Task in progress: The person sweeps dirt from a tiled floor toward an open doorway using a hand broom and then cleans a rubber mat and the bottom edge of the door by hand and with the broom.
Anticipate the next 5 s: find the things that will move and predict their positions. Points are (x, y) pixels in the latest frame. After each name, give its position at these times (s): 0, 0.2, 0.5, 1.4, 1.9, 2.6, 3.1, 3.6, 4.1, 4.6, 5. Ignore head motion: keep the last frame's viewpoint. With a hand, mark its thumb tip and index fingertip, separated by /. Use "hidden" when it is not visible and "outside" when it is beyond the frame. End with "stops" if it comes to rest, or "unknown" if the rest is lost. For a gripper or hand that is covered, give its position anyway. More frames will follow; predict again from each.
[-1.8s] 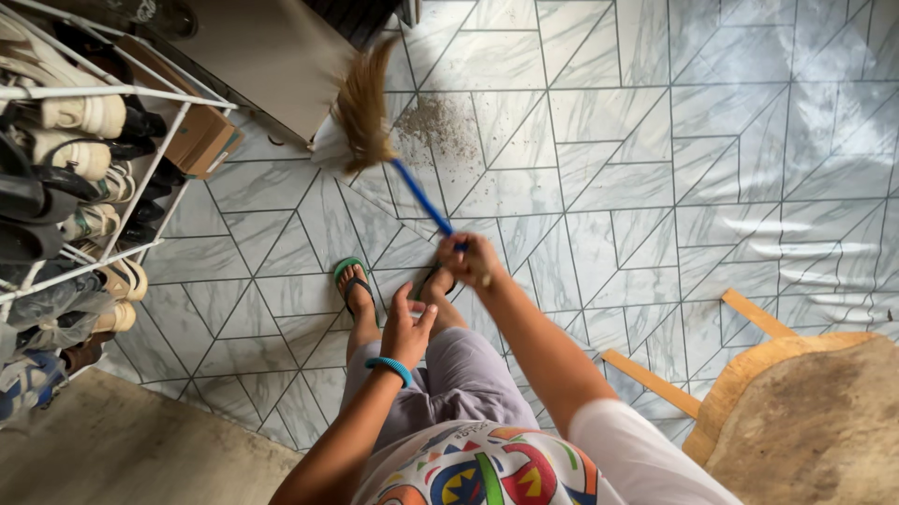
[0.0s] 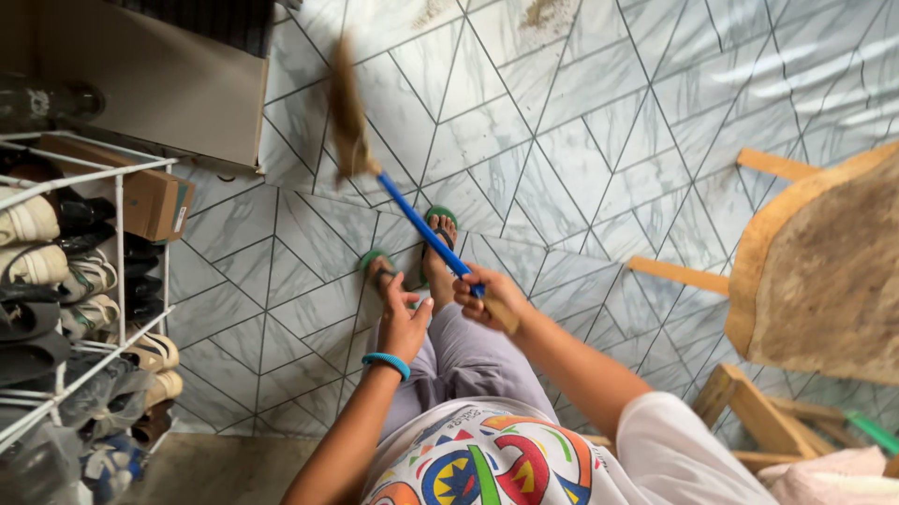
grass broom with blue handle: (388, 184) (454, 201) (550, 151) (499, 206) (601, 207) (477, 279) (688, 104) (394, 190) outside (354, 90) outside
left hand: (430, 305)/(400, 277) (430, 308)/(402, 278) (405, 323)/(381, 291) (414, 324)/(394, 289) (466, 320)/(442, 291) (559, 304)/(523, 280) (562, 287)/(525, 262) (463, 228)/(424, 229) (437, 197)/(394, 203) (401, 203)/(365, 221) (427, 195)/(400, 206)
right hand: (475, 278)/(473, 276) (524, 245)/(521, 249) (556, 269)/(557, 243) (499, 344)/(504, 309) (616, 277)/(611, 262) (555, 349)/(545, 341) (713, 228)/(700, 215) (469, 210)/(478, 216) (531, 94)/(529, 118) (414, 71)/(426, 68) (491, 57)/(493, 73)

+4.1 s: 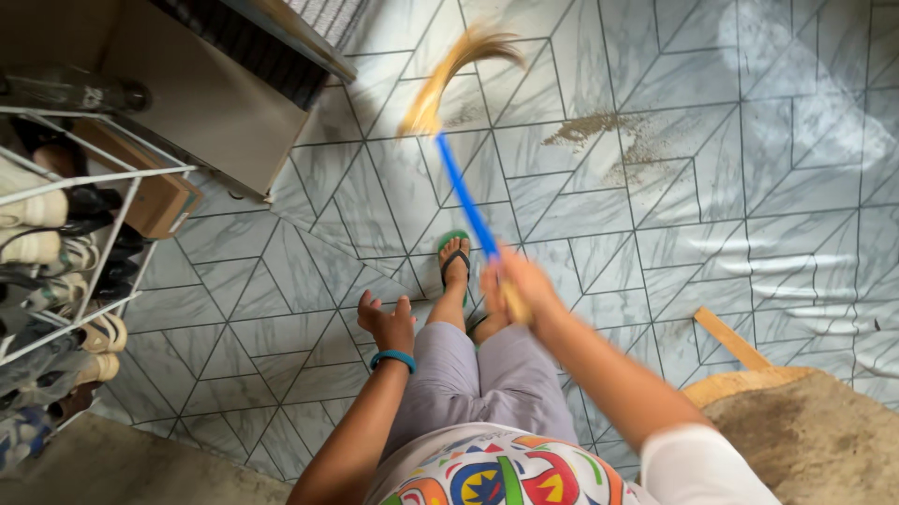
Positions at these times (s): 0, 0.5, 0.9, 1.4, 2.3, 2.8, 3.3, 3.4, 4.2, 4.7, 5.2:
grass broom with blue handle: (444, 147) (366, 181) (400, 112) (437, 77) outside (523, 87) (491, 125) (459, 151) (696, 71) (688, 92) (526, 149)
left hand: (404, 299)/(367, 291) (371, 297)/(335, 302) (396, 295)/(371, 296) (524, 152)/(498, 132) (579, 202)/(535, 180) (593, 201)/(550, 175) (581, 210)/(544, 184) (592, 209)/(554, 183) (630, 210)/(595, 180) (657, 209)/(625, 179) (704, 188)/(670, 157)
right hand: (502, 251)/(496, 269) (422, 181)/(432, 182) (484, 201)/(482, 215) (511, 111)/(510, 119) (551, 45)/(553, 59) (563, 142)/(567, 151) (540, 244)/(532, 237) (518, 234)/(509, 231) (676, 212)/(678, 194) (704, 149)/(707, 162) (619, 252)/(606, 246)

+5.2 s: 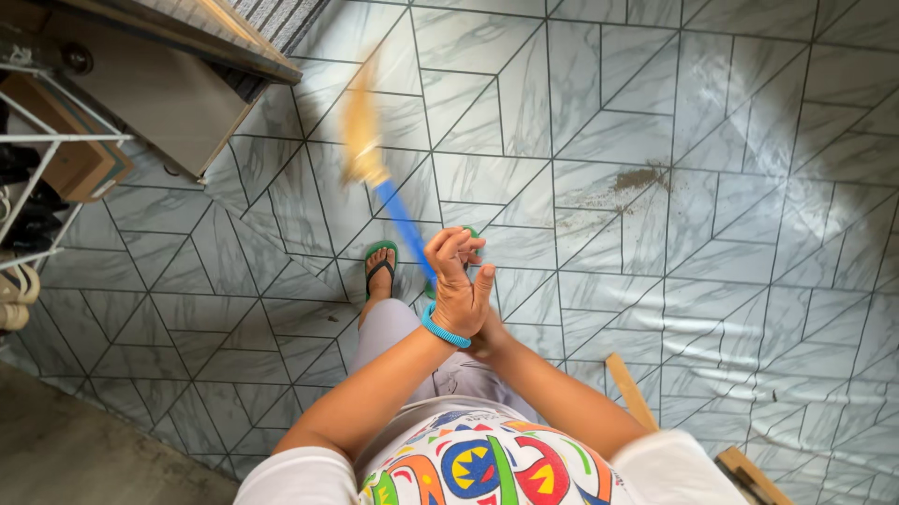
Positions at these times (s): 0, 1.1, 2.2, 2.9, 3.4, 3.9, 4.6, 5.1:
grass broom with blue handle: (385, 191) (365, 94) outside hidden outside outside outside outside
left hand: (494, 264)/(466, 231) (460, 92)/(433, 65) outside outside outside outside outside outside
right hand: (455, 300)/(449, 292) (431, 129)/(433, 133) outside outside outside outside outside outside

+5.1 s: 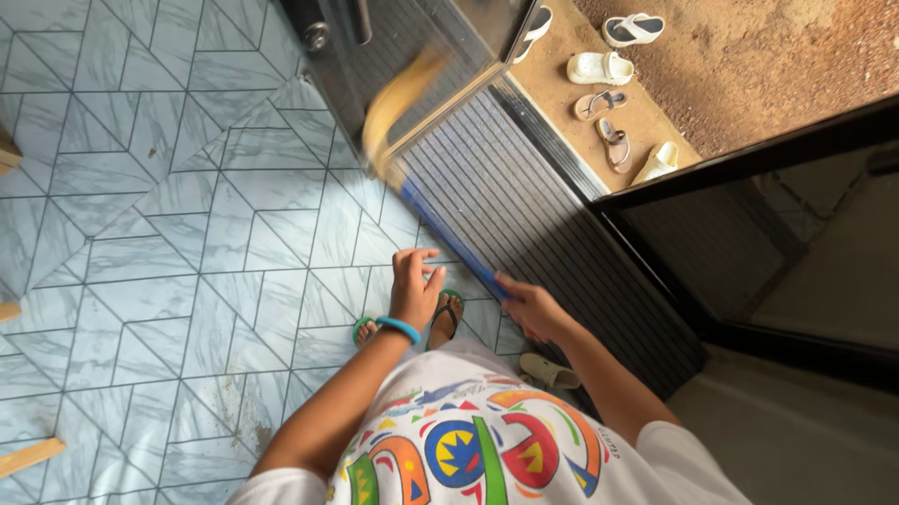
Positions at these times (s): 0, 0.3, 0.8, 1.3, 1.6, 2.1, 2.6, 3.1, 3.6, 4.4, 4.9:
grass broom with blue handle: (410, 194) (454, 170) (431, 164) (499, 195) (583, 147) (478, 122) (562, 61) (483, 101) (448, 135) (436, 155) (563, 74)
left hand: (441, 272)/(434, 254) (420, 289)/(408, 269) (405, 310)/(391, 289) (378, 306)/(366, 287) (390, 262)/(378, 240) (438, 235)/(427, 214) (433, 216)/(421, 196) (450, 195)/(438, 176) (453, 199)/(440, 178) (436, 198)/(422, 177) (455, 199)/(444, 179)
right hand: (508, 305)/(501, 276) (554, 315)/(549, 277) (501, 329)/(503, 296) (518, 327)/(525, 296) (545, 267)/(561, 242) (490, 198)/(490, 190) (559, 156)/(563, 134) (581, 158)/(557, 142) (537, 187)/(512, 176) (496, 220)/(487, 203) (560, 155)/(562, 137)

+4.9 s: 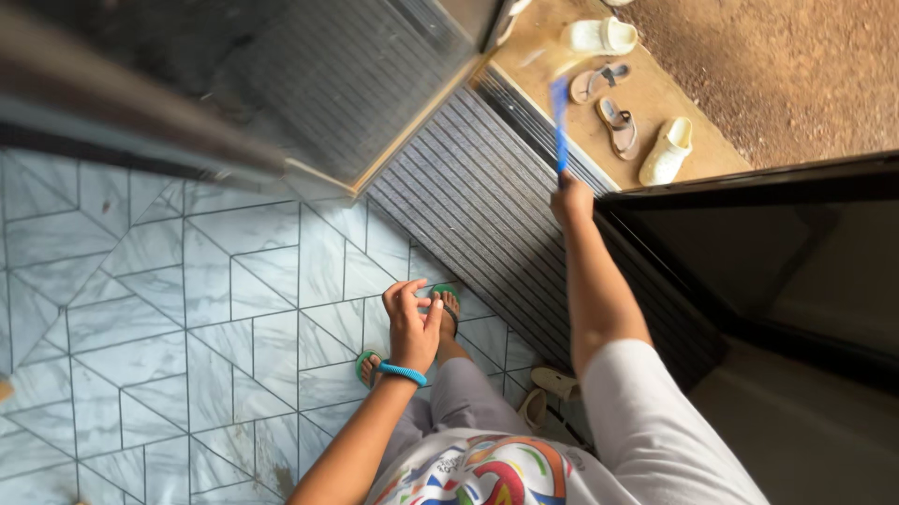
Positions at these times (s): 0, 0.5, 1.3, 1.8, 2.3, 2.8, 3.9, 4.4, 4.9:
grass broom with blue handle: (559, 91) (438, 223) (423, 280) (529, 219) (488, 251) (516, 185) (552, 387) (616, 347) (593, 350)
left hand: (440, 301)/(424, 279) (453, 252)/(441, 233) (426, 298)/(410, 283) (400, 354)/(385, 339) (429, 346)/(416, 328) (481, 298)/(470, 274) (505, 363)/(510, 349) (517, 377)/(515, 367) (531, 376)/(533, 368)
right hand: (562, 190)/(562, 166) (534, 256)/(513, 244) (547, 299)/(522, 281) (548, 279)/(547, 276) (580, 326)/(566, 311) (511, 279)/(508, 292) (503, 389)/(496, 395) (472, 414)/(477, 399) (537, 402)/(556, 402)

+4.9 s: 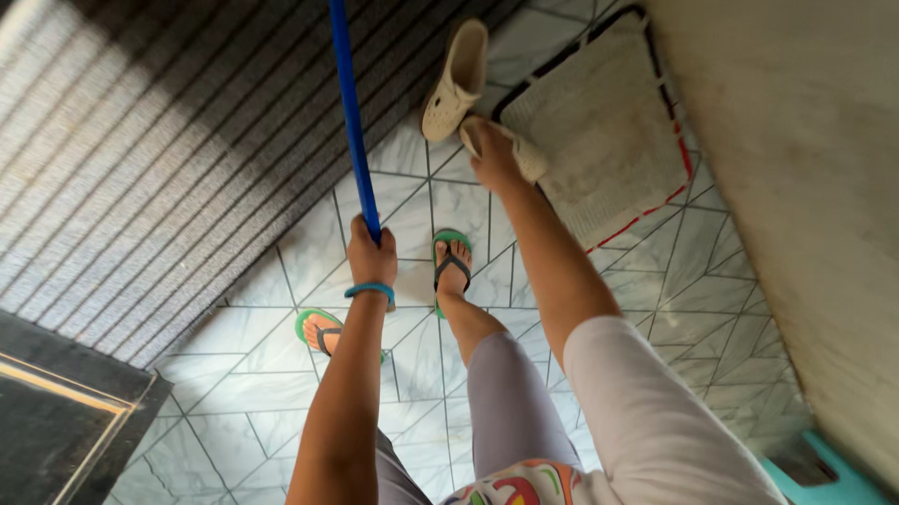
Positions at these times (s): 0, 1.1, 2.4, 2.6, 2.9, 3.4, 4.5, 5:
grass broom with blue handle: (346, 70) (350, 90) (355, 98) (355, 99) (348, 98) (522, 252) outside outside
cream clog: (506, 149) (493, 159) (539, 115) (524, 116) (519, 166) (629, 114) (337, 457) outside
cream clog: (455, 80) (455, 80) (493, 151) (492, 146) (490, 152) (591, 182) (375, 456) outside
left hand: (383, 227)/(373, 215) (374, 222)/(362, 210) (382, 224)/(371, 215) (381, 220)/(369, 211) (385, 248)/(365, 231) outside/(399, 499) outside outside
right hand: (473, 156)/(479, 117) (520, 155)/(525, 153) (529, 156)/(520, 143) (519, 155)/(516, 142) (520, 154)/(520, 154) (709, 135)/(678, 110) outside outside

